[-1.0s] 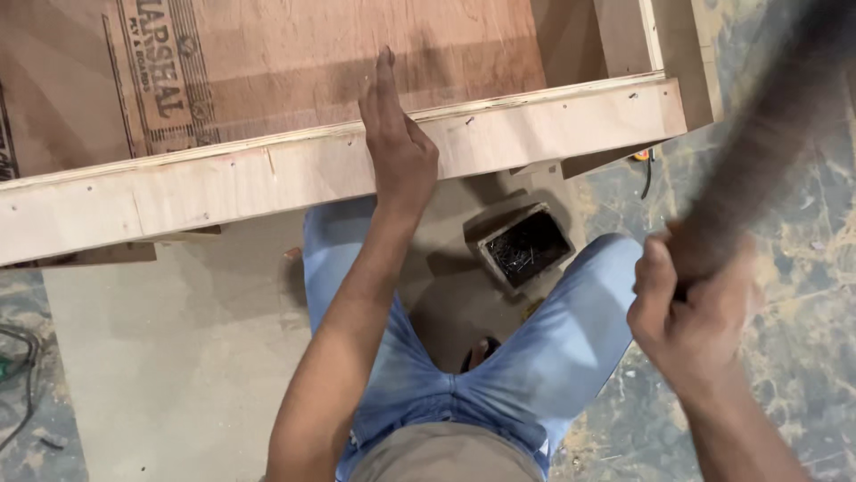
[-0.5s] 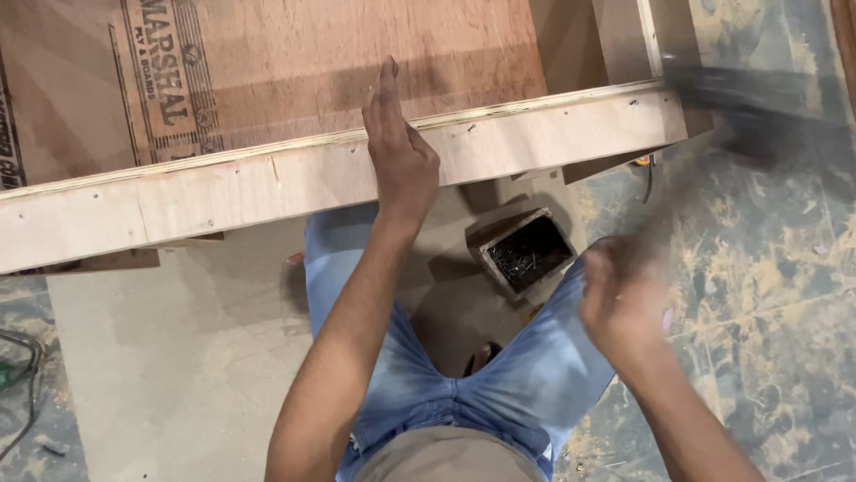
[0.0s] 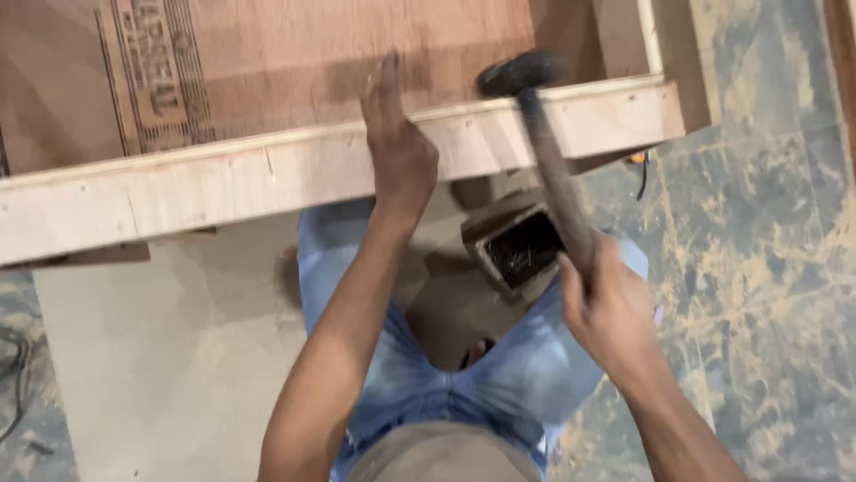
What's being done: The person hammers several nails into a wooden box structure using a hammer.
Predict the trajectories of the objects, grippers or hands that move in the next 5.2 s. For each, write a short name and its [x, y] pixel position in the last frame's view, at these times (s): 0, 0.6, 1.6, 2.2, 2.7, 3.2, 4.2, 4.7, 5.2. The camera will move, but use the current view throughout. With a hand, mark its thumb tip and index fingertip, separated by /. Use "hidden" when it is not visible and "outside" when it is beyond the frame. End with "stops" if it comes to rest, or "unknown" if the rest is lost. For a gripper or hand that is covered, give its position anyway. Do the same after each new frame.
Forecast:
ball-peen hammer with wooden handle: [551, 167] [551, 195] [622, 187] [645, 220] [617, 156] [750, 225] [532, 165] [533, 163] [623, 179]
left hand: [407, 120]/[403, 46] [399, 120]/[387, 46] [458, 229]/[417, 198] [577, 149]/[549, 129] [575, 168]/[555, 161] [575, 187]/[551, 182] [472, 218]/[471, 217] [474, 222]/[462, 217] [474, 203]/[469, 142]
right hand: [571, 273]/[592, 250] [543, 263]/[565, 248] [564, 252]/[594, 240] [606, 277]/[621, 268] [612, 237]/[616, 224] [644, 236]/[639, 222] [540, 213]/[557, 198] [539, 218]/[558, 212] [581, 222]/[601, 206]

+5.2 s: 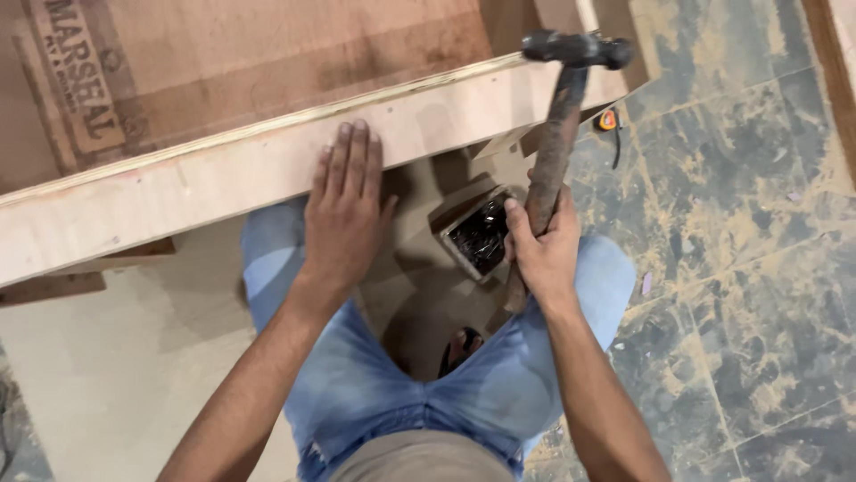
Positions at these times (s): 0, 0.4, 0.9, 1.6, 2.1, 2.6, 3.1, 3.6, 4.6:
ball-peen hammer with wooden handle: [554, 154] [663, 176] [536, 171] [427, 176] [438, 268] [410, 223] [407, 203] stops
left hand: [394, 196]/[372, 131] [514, 163]/[510, 109] [278, 264]/[217, 217] [13, 310]/outside [359, 234]/[360, 233] [362, 175]/[357, 214] unknown
right hand: [505, 204]/[525, 185] [595, 195]/[609, 191] [478, 231]/[488, 223] [391, 243]/[403, 231] [415, 303]/[432, 285] [412, 257]/[439, 223] outside unknown

